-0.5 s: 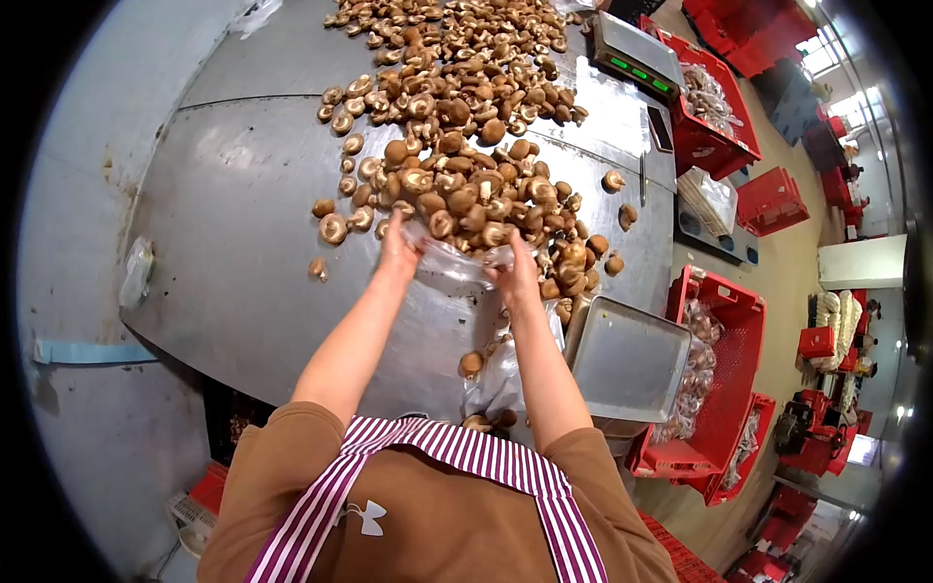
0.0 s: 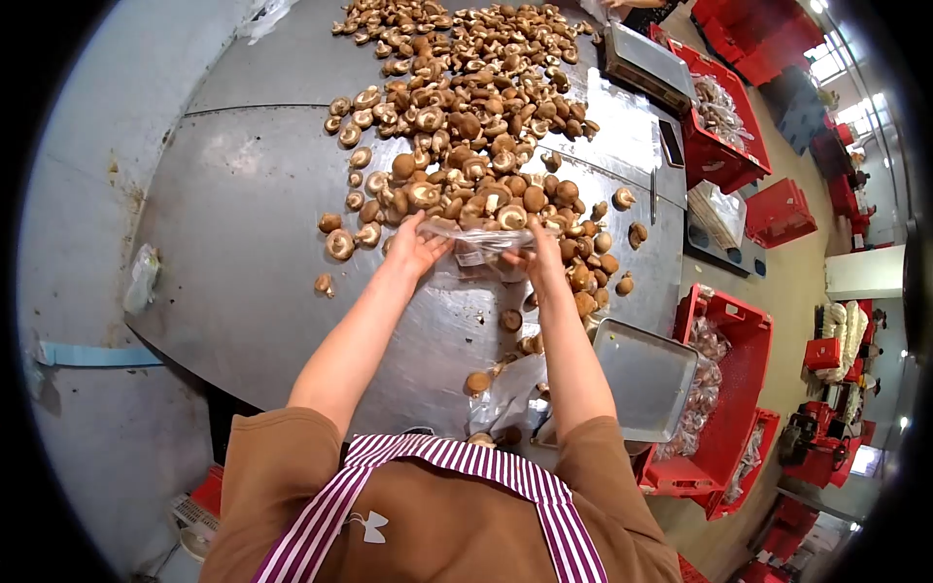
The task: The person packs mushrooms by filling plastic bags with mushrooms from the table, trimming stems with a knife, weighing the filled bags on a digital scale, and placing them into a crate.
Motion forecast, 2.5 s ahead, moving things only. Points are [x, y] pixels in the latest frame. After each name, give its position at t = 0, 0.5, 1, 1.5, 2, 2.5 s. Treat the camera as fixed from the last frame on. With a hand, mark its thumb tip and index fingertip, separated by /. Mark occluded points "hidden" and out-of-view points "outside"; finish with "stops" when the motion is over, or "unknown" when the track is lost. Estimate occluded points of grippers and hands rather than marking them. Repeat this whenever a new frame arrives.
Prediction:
clear plastic bag with white label: [481, 249] [482, 237] [482, 236] [485, 265] [471, 352] [465, 367]
left hand: [420, 211]/[432, 217] [449, 215]/[429, 201] [469, 200]/[461, 194] [483, 237]/[483, 228] [449, 355]/[448, 348] [423, 373]/[425, 355]
right hand: [535, 220]/[529, 226] [514, 214]/[539, 206] [494, 209]/[520, 196] [496, 246]/[516, 232] [493, 353]/[501, 352] [508, 379]/[516, 371]

